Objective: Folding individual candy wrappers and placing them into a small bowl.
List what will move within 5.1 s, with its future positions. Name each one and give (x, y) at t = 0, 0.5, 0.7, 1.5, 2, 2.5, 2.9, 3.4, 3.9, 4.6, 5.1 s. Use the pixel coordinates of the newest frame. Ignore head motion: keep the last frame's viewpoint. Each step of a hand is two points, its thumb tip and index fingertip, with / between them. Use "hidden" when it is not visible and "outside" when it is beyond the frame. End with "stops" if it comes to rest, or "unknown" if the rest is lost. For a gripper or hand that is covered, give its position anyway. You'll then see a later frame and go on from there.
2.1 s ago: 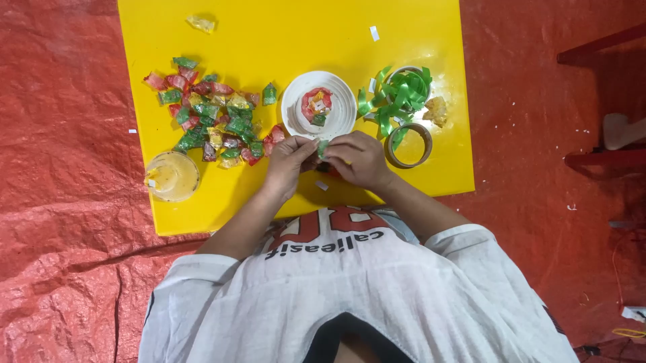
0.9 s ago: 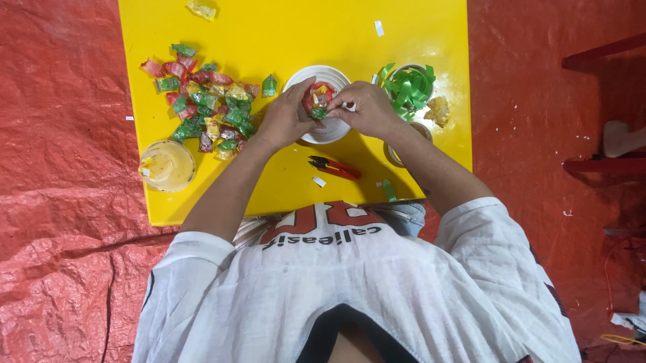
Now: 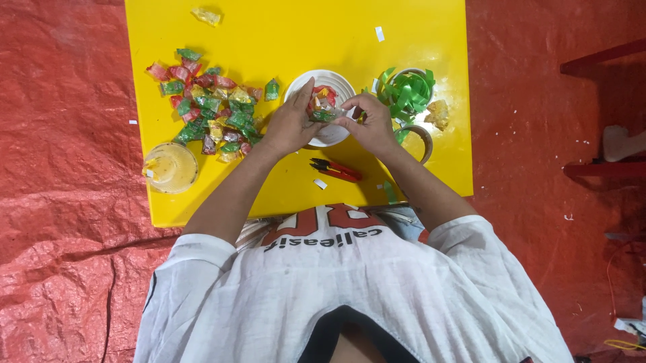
right hand: (334, 117)/(342, 106) (333, 117)/(337, 116) (334, 118)/(336, 116) (336, 119)/(335, 116) (333, 117)/(334, 117) (335, 119)/(339, 113) (330, 119)/(336, 117) (337, 116)/(338, 115) (330, 117)/(336, 113) (334, 114)/(342, 83) (338, 122)/(340, 91)

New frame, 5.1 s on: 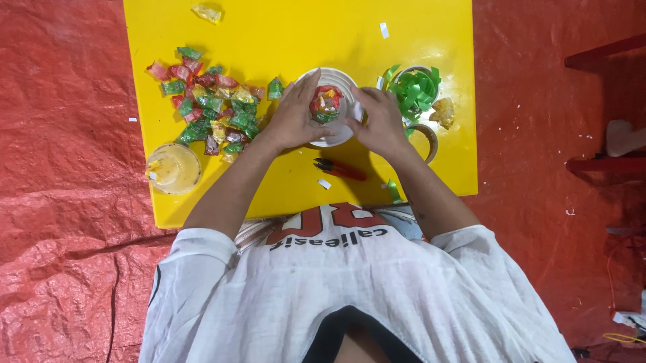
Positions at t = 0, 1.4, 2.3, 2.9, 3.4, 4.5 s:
green wrapped candy: hidden (245, 123) (280, 128) (255, 118) (274, 131) (306, 159)
left hand: (331, 134)/(321, 72) (250, 122)/(249, 118) (291, 142)/(281, 122) (257, 136)/(251, 95) (279, 147)/(276, 112) (298, 170)/(298, 146)
right hand: (346, 120)/(349, 89) (363, 122)/(365, 117) (293, 127)/(289, 109) (286, 118)/(283, 104) (289, 119)/(281, 108) (323, 166)/(315, 175)

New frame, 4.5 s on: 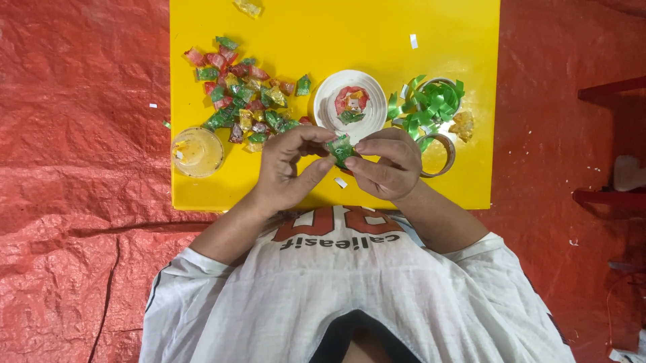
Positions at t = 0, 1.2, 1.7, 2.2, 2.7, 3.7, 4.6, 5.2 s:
green wrapped candy: (340, 150) (341, 137) (339, 140) (335, 129) (328, 138) (331, 127) (339, 127) (304, 112)
left hand: (332, 160)/(334, 136) (337, 146)/(337, 130) (343, 146)/(344, 129) (336, 140)/(336, 121) (326, 138)/(331, 149) (331, 138)/(338, 145) (333, 130)/(332, 118) (291, 103)/(295, 101)
right hand: (354, 159)/(347, 167) (362, 133)/(352, 130) (353, 129)/(349, 135) (355, 132)/(351, 124) (348, 136)/(343, 129) (346, 132)/(337, 125) (349, 134)/(341, 120) (415, 163)/(421, 162)

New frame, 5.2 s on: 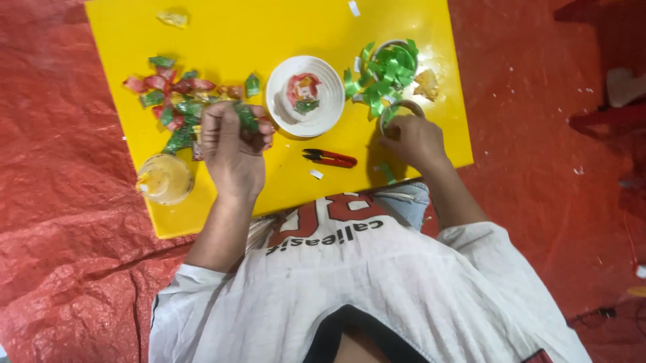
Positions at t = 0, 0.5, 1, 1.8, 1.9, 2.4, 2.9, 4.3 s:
green wrapped candy: (245, 118) (242, 113) (276, 125) hidden hidden hidden hidden (248, 150)
roll of white tape: (402, 121) (428, 83) (315, 86) (281, 109) (288, 109) (267, 109) (263, 108) (288, 96)
left hand: (229, 112)/(232, 109) (240, 118)/(242, 106) (268, 127)/(274, 113) (305, 150)/(301, 145) (292, 146)/(292, 150) (296, 144)/(294, 142) (286, 143)/(283, 142) (272, 132)/(267, 103)
right hand: (384, 138)/(390, 134) (419, 105)/(426, 106) (324, 130)/(323, 117) (308, 139)/(299, 106) (312, 135)/(306, 113) (307, 115)/(294, 100) (379, 90)/(382, 89) (296, 125)/(295, 116)

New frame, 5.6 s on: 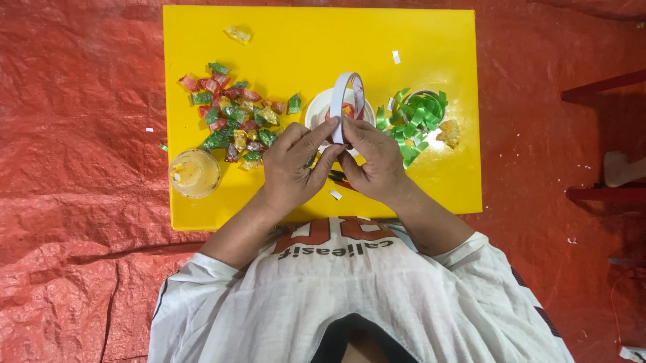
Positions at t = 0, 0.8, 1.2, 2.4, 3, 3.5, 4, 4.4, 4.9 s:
green wrapped candy: (310, 159) (312, 153) (314, 152) (288, 143) (280, 147) (290, 157) (291, 158) stops
roll of white tape: (347, 108) (356, 105) (355, 106) (314, 117) (307, 114) (309, 116) (305, 112) (308, 117) (319, 121)
red and black thread snips: (341, 179) (341, 179) (341, 179) (341, 179) (343, 183) (345, 146) (338, 141) (337, 131) (361, 156)
left hand: (334, 147)/(335, 124) (335, 142)/(331, 125) (335, 140)/(333, 127) (316, 142)/(309, 146) (313, 137)/(307, 143) (321, 142)/(320, 138) (319, 143)/(319, 136) (326, 148)/(322, 146) (321, 150)/(323, 142)
right hand: (340, 149)/(339, 119) (340, 146)/(337, 121) (341, 145)/(340, 121) (365, 131)/(361, 121) (347, 190)/(341, 181) (344, 159)/(340, 118) (342, 158)/(335, 120) (338, 157)/(322, 128) (364, 169)/(362, 117)

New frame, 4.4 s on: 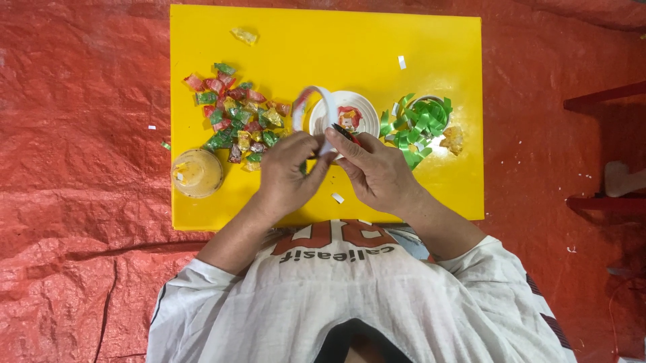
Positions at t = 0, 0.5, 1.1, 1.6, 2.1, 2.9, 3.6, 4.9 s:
green wrapped candy: (302, 166) (298, 165) (298, 152) (305, 163) (309, 159) (300, 147) (296, 139) (326, 129)
roll of white tape: (315, 120) (326, 124) (336, 133) (343, 159) (346, 129) (357, 129) (369, 135) (351, 140)
red and black thread snips: (346, 136) (368, 162) (350, 194) stops
left hand: (332, 152)/(328, 150) (327, 154)/(329, 145) (324, 140)/(332, 127) (333, 159)/(344, 140) (337, 146)/(342, 123) (302, 131)/(319, 101) (302, 128)/(305, 119) (322, 140)/(327, 111)
right hand: (344, 161)/(329, 132) (370, 174)/(369, 121) (355, 182)/(356, 180) (366, 147)/(354, 138) (346, 157)/(352, 123) (378, 126)/(374, 130) (396, 121)/(393, 118) (363, 130)/(359, 129)

